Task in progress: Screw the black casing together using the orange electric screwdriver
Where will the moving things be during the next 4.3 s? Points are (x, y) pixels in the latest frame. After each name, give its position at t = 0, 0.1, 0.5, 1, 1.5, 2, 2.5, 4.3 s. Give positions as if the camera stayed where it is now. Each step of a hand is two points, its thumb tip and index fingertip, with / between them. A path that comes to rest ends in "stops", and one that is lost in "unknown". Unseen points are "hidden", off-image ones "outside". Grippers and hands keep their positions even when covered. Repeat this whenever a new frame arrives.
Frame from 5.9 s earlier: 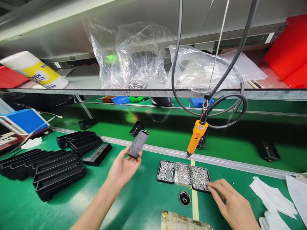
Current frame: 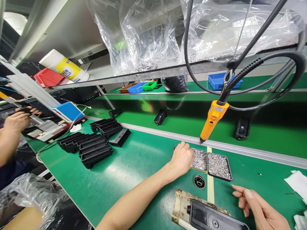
orange electric screwdriver: (213, 120) (213, 120) (213, 120) (213, 120) (213, 120) (213, 120) (213, 120) (229, 180)
small silver washer: hidden hidden hidden hidden hidden (208, 220) (216, 224) (216, 224)
left hand: (191, 156)/(190, 159) (191, 156)/(191, 159) (198, 159)/(197, 160) (196, 153)/(195, 158) (200, 218)/(206, 225) outside/(210, 222) (182, 169)/(185, 170) (200, 192)/(196, 182)

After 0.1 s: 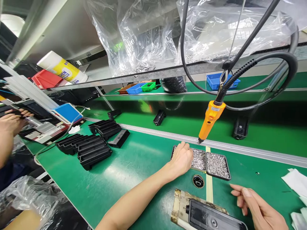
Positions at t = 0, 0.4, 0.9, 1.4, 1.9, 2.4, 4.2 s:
orange electric screwdriver: (211, 119) (211, 119) (211, 119) (211, 119) (211, 119) (211, 119) (225, 179)
small silver washer: hidden hidden hidden hidden (207, 219) (214, 223) (214, 223)
left hand: (190, 156)/(190, 159) (197, 159)/(196, 160) (194, 153)/(194, 158) (198, 217)/(204, 225) outside/(209, 222) (180, 169)/(184, 170) (199, 191)/(195, 181)
right hand: (242, 194)/(234, 190) (240, 193)/(232, 190) (241, 193)/(232, 189) (239, 191)/(232, 193) (239, 191)/(230, 190) (239, 192)/(232, 193) (240, 174)/(232, 160)

